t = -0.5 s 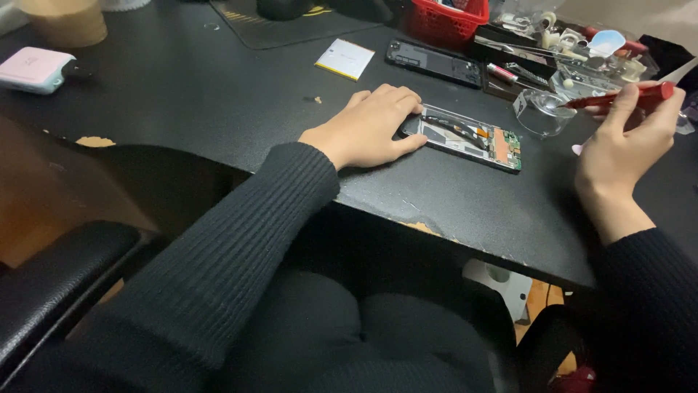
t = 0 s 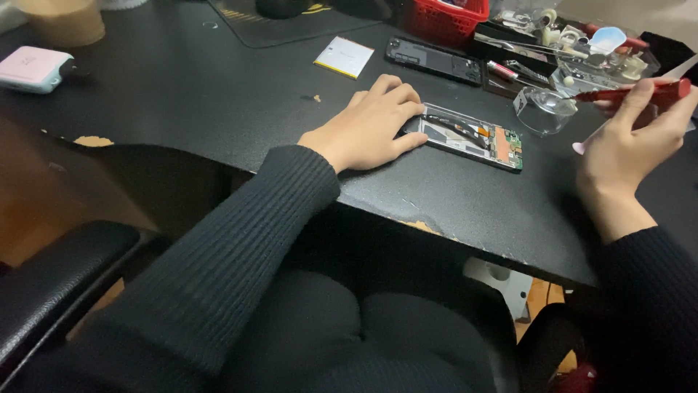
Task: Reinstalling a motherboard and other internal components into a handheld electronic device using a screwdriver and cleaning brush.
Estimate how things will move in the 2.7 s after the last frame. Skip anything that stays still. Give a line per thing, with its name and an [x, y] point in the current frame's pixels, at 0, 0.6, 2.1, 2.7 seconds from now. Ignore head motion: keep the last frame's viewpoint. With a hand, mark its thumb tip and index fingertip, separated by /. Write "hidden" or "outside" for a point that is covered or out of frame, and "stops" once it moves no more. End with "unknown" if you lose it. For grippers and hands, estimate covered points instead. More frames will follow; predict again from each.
red screwdriver: [626, 95] [610, 98] [505, 89] [491, 93]
left hand: [426, 138]/[423, 110] [426, 138]/[426, 111] [431, 143]/[428, 124] [429, 144]/[424, 130]
right hand: [653, 79]/[646, 92] [638, 83]/[637, 95] [527, 77]/[529, 83] [511, 80]/[514, 83]

